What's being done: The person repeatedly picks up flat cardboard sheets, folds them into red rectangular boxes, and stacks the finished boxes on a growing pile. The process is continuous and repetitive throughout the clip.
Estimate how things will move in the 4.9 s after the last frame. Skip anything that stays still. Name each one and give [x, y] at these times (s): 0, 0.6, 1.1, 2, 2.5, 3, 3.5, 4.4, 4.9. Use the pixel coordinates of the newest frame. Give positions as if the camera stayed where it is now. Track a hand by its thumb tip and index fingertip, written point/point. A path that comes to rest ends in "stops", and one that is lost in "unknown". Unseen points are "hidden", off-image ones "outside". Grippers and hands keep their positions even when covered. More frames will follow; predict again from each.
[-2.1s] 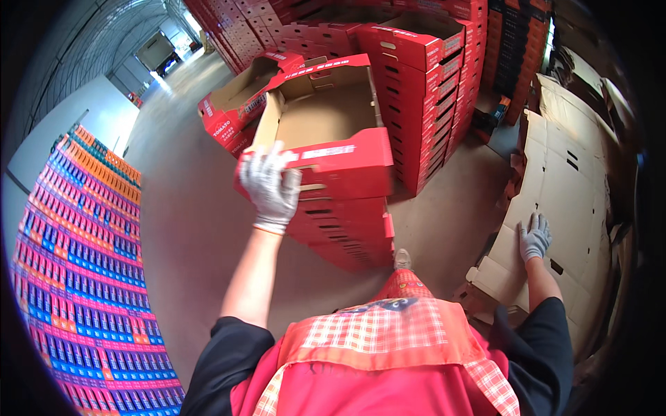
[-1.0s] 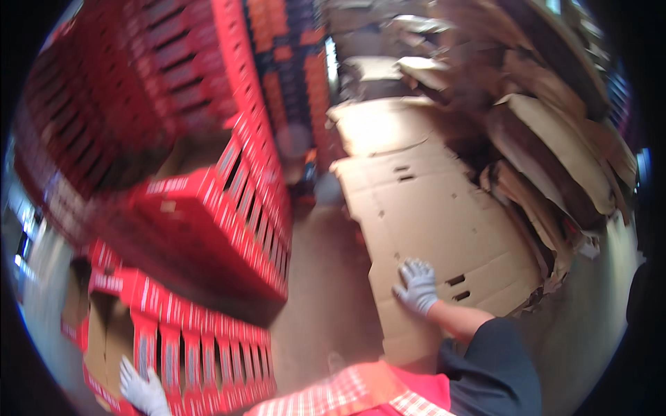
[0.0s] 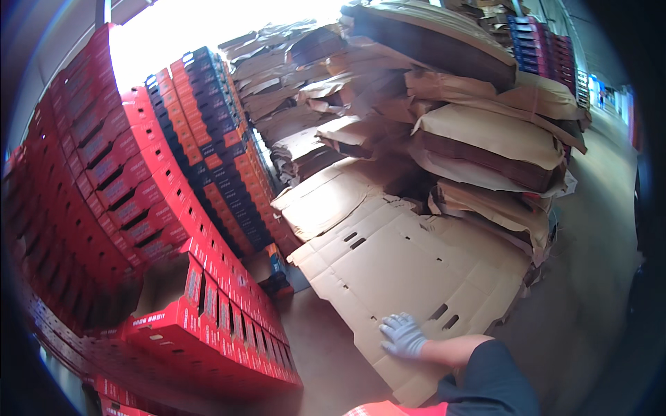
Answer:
left hand: outside/[188, 408] [312, 400]/[297, 385] [321, 371]/[319, 362] [351, 267]/[345, 255] [347, 267]/[341, 256] unknown
right hand: [382, 344]/[382, 325] [380, 343]/[378, 326] [385, 281]/[390, 267] [385, 285]/[390, 270] [380, 284]/[385, 270] [376, 281]/[382, 269] [377, 281]/[383, 269] [382, 281]/[387, 268] [385, 282]/[389, 268]

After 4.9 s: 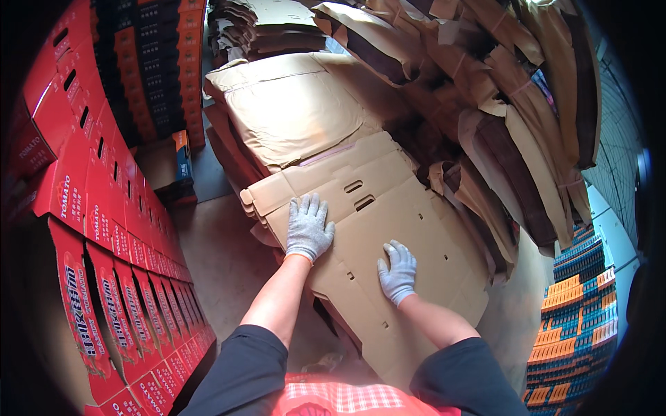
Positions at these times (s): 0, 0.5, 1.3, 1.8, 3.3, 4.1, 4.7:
left hand: [331, 224]/[322, 202] [330, 224]/[321, 201] [336, 222]/[327, 200] [331, 222]/[323, 199] [362, 286]/[356, 256] [330, 224]/[317, 197] [325, 223]/[312, 197]
right hand: [378, 263]/[387, 246] [378, 263]/[386, 246] [387, 263]/[394, 245] [381, 261]/[389, 244] [399, 241]/[405, 228] [408, 238]/[412, 232] [405, 239]/[408, 231]

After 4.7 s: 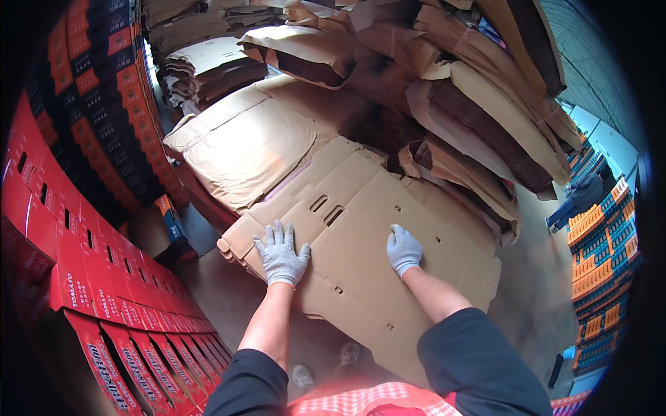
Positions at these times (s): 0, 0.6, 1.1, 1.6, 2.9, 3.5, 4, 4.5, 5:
cardboard sheet / red tomato box: [364, 255] [364, 255] [364, 255] [364, 255] [364, 255] [364, 255] [392, 271] [375, 266] [379, 268]
right hand: [392, 235]/[393, 226] [386, 235]/[388, 228] [386, 234]/[388, 227] [386, 232]/[388, 225] [395, 227]/[398, 221] [419, 357]/[421, 343] [471, 364]/[467, 360] [461, 249]/[461, 239] [440, 234]/[442, 215]

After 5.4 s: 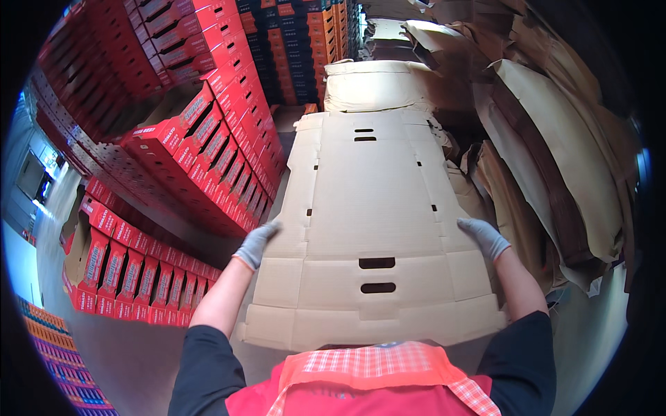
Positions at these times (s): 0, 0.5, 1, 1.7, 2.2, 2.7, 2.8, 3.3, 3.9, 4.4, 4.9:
cardboard sheet / red tomato box: [369, 208] [371, 220] [372, 219] [374, 210] [350, 198] [330, 204] [336, 205] [334, 208] [375, 182] [416, 177] [416, 181]
left hand: [274, 222]/[286, 225] [288, 248]/[286, 228] [331, 270]/[321, 263] [311, 247]/[307, 234] [394, 286]/[403, 294] [414, 244]/[388, 166] [411, 239]/[385, 174] [419, 253]/[404, 178] [287, 339]/[283, 261] [449, 292]/[463, 227] [453, 301]/[425, 214]
right hand: [462, 219]/[460, 214] [460, 232]/[457, 210] [428, 267]/[429, 258] [428, 240]/[427, 220] [407, 250]/[383, 194] [408, 154]/[423, 129] [432, 154]/[444, 127] [413, 162]/[421, 166] [451, 168]/[446, 157] [503, 188]/[496, 174] [403, 218]/[413, 207]

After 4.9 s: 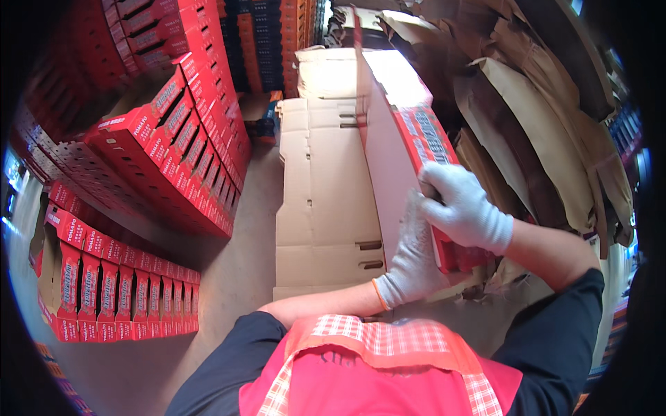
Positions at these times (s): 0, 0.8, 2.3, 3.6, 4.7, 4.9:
cardboard sheet / red tomato box: [406, 166] [407, 162] [363, 203] [321, 199] [330, 203] [348, 174]
left hand: [463, 274]/[437, 198] [462, 271]/[436, 195] [337, 227]/[321, 221] [386, 315]/[387, 275] [377, 173]/[368, 118] [304, 258]/[307, 218]
right hand: [422, 202]/[431, 192] [437, 211]/[438, 194] [424, 239]/[436, 236] [381, 173]/[386, 144] [370, 219]/[359, 164] [418, 159]/[414, 121]

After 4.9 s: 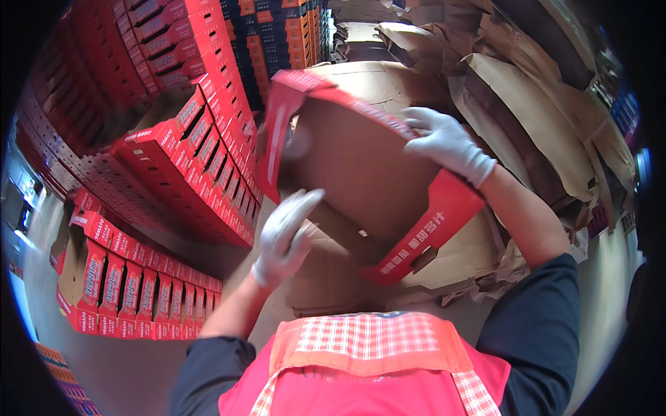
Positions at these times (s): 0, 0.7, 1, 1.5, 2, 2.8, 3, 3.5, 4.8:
cardboard sheet / red tomato box: [359, 177] [422, 165] [426, 169] [390, 171] [352, 195] [245, 337] stops
flat cardboard box blank: [333, 276] [333, 276] [333, 276] [333, 276] [333, 276] [286, 211] [312, 196] [378, 185] [380, 230]
left hand: [313, 228]/[315, 197] [471, 242]/[456, 177] [472, 255]/[426, 171] [397, 263]/[389, 222] [347, 267]/[340, 231] [265, 314]/[235, 302] [289, 251]/[254, 235] [274, 196]/[283, 195] [348, 315]/[345, 303]
right hand: [409, 147]/[405, 116] [476, 167]/[473, 154] [445, 199]/[453, 193] [369, 168]/[361, 148] [420, 217]/[421, 217] [430, 213]/[430, 212] [429, 211]/[432, 209] [443, 202]/[454, 190] [431, 325]/[420, 308]

